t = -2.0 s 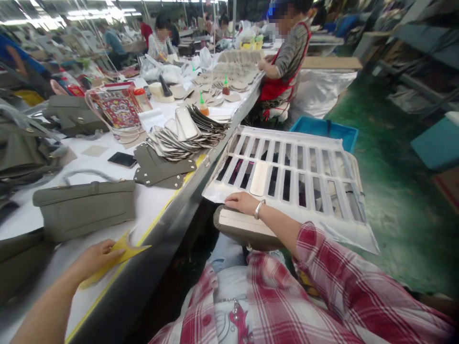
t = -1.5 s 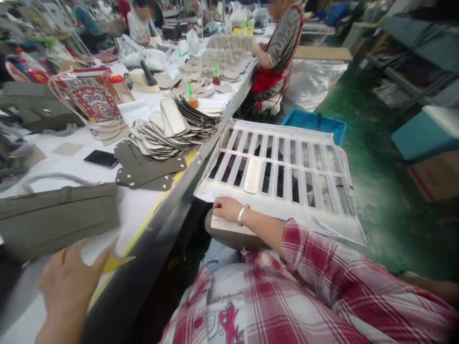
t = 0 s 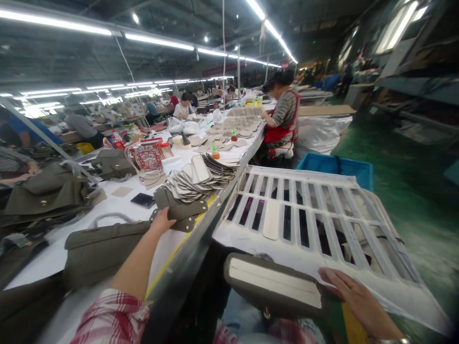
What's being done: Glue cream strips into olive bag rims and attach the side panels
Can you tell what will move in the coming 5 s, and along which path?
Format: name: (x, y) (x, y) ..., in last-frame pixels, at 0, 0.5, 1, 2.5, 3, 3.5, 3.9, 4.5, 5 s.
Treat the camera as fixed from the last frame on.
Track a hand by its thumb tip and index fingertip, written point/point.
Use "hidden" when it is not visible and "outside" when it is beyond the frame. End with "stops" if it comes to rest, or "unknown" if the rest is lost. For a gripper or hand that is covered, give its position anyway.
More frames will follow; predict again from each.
olive handbag with cream strips: (273, 290) (267, 278) (267, 278) (267, 278) (267, 278) (267, 278) (267, 278) (266, 282) (267, 285)
olive oblong panel with metal studs: (182, 211) (180, 218) (254, 303) (271, 276) (267, 275) (268, 277) (277, 276) (277, 283) (280, 285)
left hand: (175, 218)/(168, 208) (171, 225)/(170, 220) (229, 300)/(235, 291) (230, 268)/(224, 284) (229, 266)/(219, 278) (230, 267)/(219, 278) (275, 284)/(275, 258) (319, 322)/(314, 280) (321, 321)/(316, 283)
right hand: (327, 273)/(318, 272) (318, 265)/(314, 261) (318, 303)/(307, 318) (319, 292)/(325, 309) (314, 291)/(325, 311) (313, 291)/(325, 310) (322, 297)/(332, 312) (328, 301)/(339, 318) (328, 301)/(338, 317)

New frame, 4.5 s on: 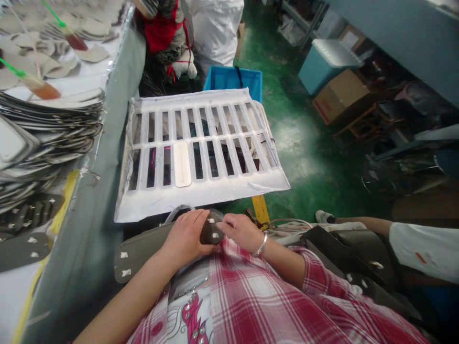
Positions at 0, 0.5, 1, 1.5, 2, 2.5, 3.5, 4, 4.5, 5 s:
olive oblong panel with metal studs: (169, 246) (170, 246) (170, 244) (171, 246) (171, 250) (160, 252) (156, 247) (155, 245) (152, 249) (153, 250)
left hand: (214, 245)/(209, 213) (215, 244)/(211, 214) (215, 241)/(212, 216) (215, 243)/(211, 215) (211, 250)/(214, 236) (115, 280)/(111, 274) (105, 261)/(105, 272) (106, 260)/(105, 256) (107, 256)/(120, 238) (110, 256)/(118, 240)
right hand: (219, 225)/(227, 233) (219, 225)/(226, 232) (219, 225)/(226, 232) (218, 225)/(228, 227) (226, 221)/(234, 227) (168, 271)/(156, 228) (129, 276)/(123, 237) (130, 275)/(123, 238) (123, 275)/(116, 239) (121, 279)/(113, 243)

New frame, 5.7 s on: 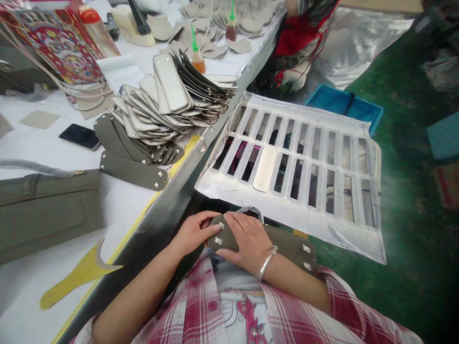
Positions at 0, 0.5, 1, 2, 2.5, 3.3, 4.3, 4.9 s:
olive handbag with cream strips: (257, 239) (254, 243) (259, 246) (255, 238) (256, 239) (268, 249) (281, 250) (279, 260)
olive oblong panel with metal studs: (261, 246) (259, 247) (263, 250) (258, 244) (260, 244) (269, 251) (277, 257) (278, 260)
left hand: (221, 227)/(220, 216) (221, 235)/(224, 219) (221, 236)/(222, 218) (218, 232)/(220, 216) (217, 229)/(218, 213) (269, 256)/(272, 226) (316, 285)/(319, 246) (302, 300)/(307, 247)
right hand: (219, 251)/(225, 216) (219, 251)/(223, 216) (220, 255)/(228, 220) (211, 246)/(223, 215) (211, 244)/(219, 217) (324, 268)/(314, 250) (323, 271)/(319, 254) (331, 272)/(332, 249)

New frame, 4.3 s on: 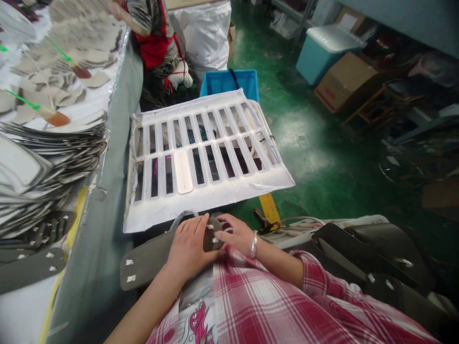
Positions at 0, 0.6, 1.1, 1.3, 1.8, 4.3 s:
olive handbag with cream strips: (174, 245) (173, 255) (162, 266) (161, 267) (168, 270) (106, 265)
olive oblong panel with metal studs: (171, 253) (172, 256) (157, 256) (156, 257) (163, 256) hidden
left hand: (220, 249)/(209, 218) (208, 271)/(189, 228) (146, 283)/(138, 245) (147, 281)/(140, 247) (147, 283)/(140, 251) (6, 291)/(46, 250)
right hand: (217, 235)/(216, 222) (217, 233)/(220, 213) (174, 273)/(164, 234) (173, 271)/(164, 236) (147, 261)/(166, 238) unknown

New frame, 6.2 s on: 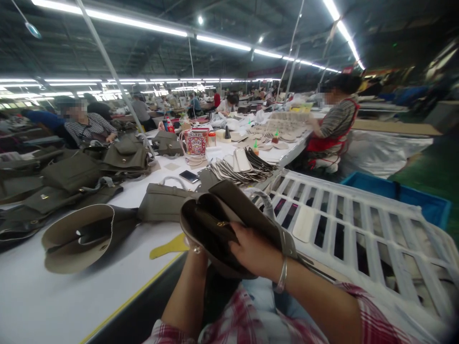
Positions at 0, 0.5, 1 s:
olive handbag with cream strips: (233, 229) (252, 244) (253, 245)
right hand: (230, 242)/(228, 237) (224, 258)/(233, 235) (245, 247)/(240, 238)

